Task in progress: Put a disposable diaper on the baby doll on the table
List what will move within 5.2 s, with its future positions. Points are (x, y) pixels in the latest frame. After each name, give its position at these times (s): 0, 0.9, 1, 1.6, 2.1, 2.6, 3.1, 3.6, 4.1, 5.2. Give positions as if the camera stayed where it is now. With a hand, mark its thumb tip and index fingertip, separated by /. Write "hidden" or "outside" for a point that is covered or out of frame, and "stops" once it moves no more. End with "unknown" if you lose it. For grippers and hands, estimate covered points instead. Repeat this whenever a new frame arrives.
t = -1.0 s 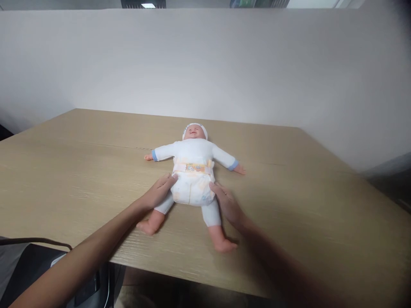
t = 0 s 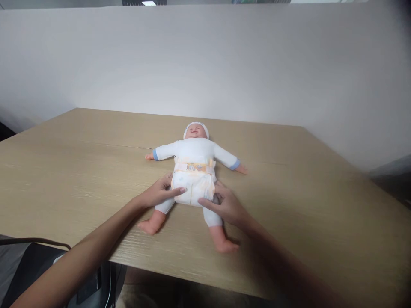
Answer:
left hand: (186, 190)/(187, 193) (188, 201)/(182, 197) (188, 201)/(183, 196) (188, 201)/(187, 193) (181, 206)/(187, 191) (179, 208)/(186, 189) (182, 209)/(189, 190) (183, 210)/(189, 185) (183, 202)/(190, 182) unknown
right hand: (200, 198)/(199, 194) (197, 201)/(198, 195) (197, 200)/(198, 194) (197, 201)/(198, 195) (198, 201)/(199, 196) (197, 210)/(200, 199) (199, 207)/(201, 198) (201, 208)/(200, 197) (203, 207)/(201, 196) (223, 174)/(223, 180)

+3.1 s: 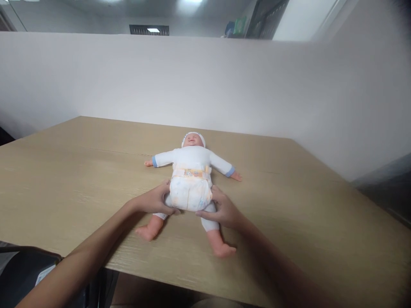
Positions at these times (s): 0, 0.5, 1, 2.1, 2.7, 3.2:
right hand: (196, 211)/(197, 203) (198, 212)/(196, 201) (200, 211)/(198, 200) (218, 180)/(219, 185) (224, 180)/(229, 173) (218, 169)/(219, 158)

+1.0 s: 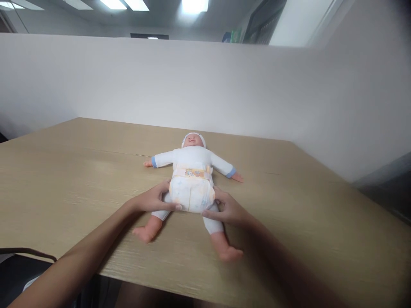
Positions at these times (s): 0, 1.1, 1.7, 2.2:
right hand: (201, 213)/(199, 202) (221, 180)/(221, 187) (225, 181)/(231, 174) (219, 170)/(220, 159)

